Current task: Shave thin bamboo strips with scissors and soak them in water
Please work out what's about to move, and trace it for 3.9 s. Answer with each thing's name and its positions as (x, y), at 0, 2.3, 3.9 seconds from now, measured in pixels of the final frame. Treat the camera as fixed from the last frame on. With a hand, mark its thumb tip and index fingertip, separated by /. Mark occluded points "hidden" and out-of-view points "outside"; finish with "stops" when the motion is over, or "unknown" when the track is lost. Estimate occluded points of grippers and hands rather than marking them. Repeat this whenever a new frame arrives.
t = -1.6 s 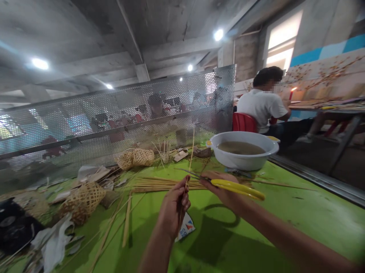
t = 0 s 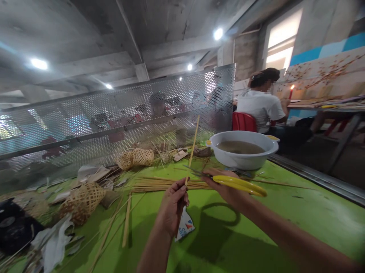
thin bamboo strip: (192, 155) (191, 170) (191, 171)

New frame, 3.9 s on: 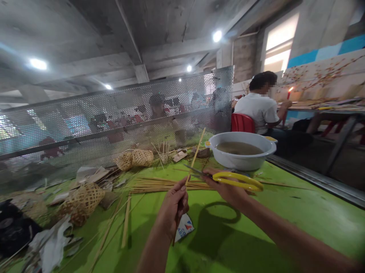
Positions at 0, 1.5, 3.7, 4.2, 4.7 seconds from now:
thin bamboo strip: (190, 171) (186, 184) (200, 156) (199, 153) (195, 152)
left hand: (189, 187)/(189, 178) (188, 187)/(189, 178) (190, 187)/(192, 185) (188, 185)/(191, 184) (187, 187)/(184, 187)

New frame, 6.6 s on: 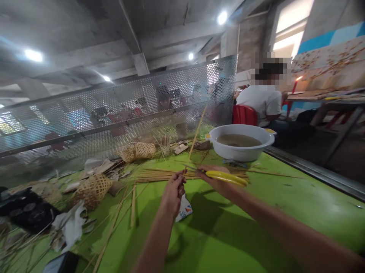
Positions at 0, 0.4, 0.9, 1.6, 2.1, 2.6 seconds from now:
scissors with yellow and red handles: (213, 174) (214, 175) (215, 174) (212, 182) (214, 176) (214, 176)
thin bamboo strip: (194, 140) (197, 144) (190, 142) (188, 143) (189, 145) (187, 146)

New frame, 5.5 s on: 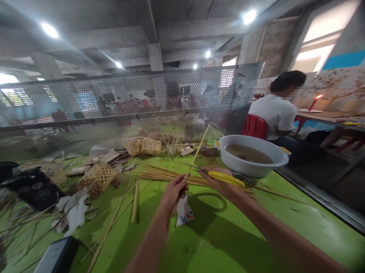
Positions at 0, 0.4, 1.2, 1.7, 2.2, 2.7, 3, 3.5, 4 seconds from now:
scissors with yellow and red handles: (215, 174) (220, 187) (223, 180) (227, 174) (223, 178) (226, 173) (224, 175) (223, 175) (227, 172)
thin bamboo strip: (196, 154) (204, 148) (206, 149) (205, 150) (199, 159) (206, 148) (207, 147) (204, 153) (205, 147)
right hand: (202, 173)/(201, 173) (205, 182)/(203, 182) (206, 178)/(206, 181) (207, 174)/(210, 180) (206, 176)/(211, 183) stops

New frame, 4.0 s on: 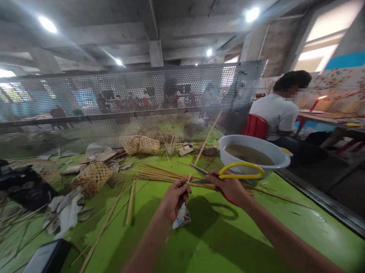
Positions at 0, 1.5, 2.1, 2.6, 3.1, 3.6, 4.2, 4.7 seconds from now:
scissors with yellow and red handles: (226, 174) (219, 182) (220, 179) (224, 176) (220, 185) (229, 174) (232, 172) (227, 178)
thin bamboo strip: (204, 147) (197, 153) (197, 151) (156, 143) (181, 186) (169, 181) (172, 192) (176, 190)
left hand: (190, 186)/(191, 179) (190, 185)/(190, 178) (190, 185)/(190, 178) (187, 179)/(182, 181) (195, 184)/(191, 184) (177, 175)/(179, 167) (184, 186)/(187, 183) (189, 183)/(189, 175)
right hand: (204, 179)/(208, 185) (201, 182)/(204, 187) (201, 183)/(205, 190) (205, 176)/(208, 182) (199, 185)/(201, 188) (211, 176)/(213, 179) (214, 170)/(216, 174) (207, 176)/(211, 183)

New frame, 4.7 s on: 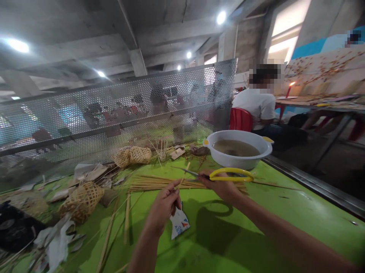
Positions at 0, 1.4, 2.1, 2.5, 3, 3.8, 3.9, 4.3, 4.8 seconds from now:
thin bamboo strip: (169, 199) (178, 219) (172, 220) (172, 220) (176, 215) stops
left hand: (181, 190)/(182, 181) (191, 184)/(188, 176) (184, 188)/(184, 178) (184, 188)/(184, 178) (186, 190)/(187, 180) stops

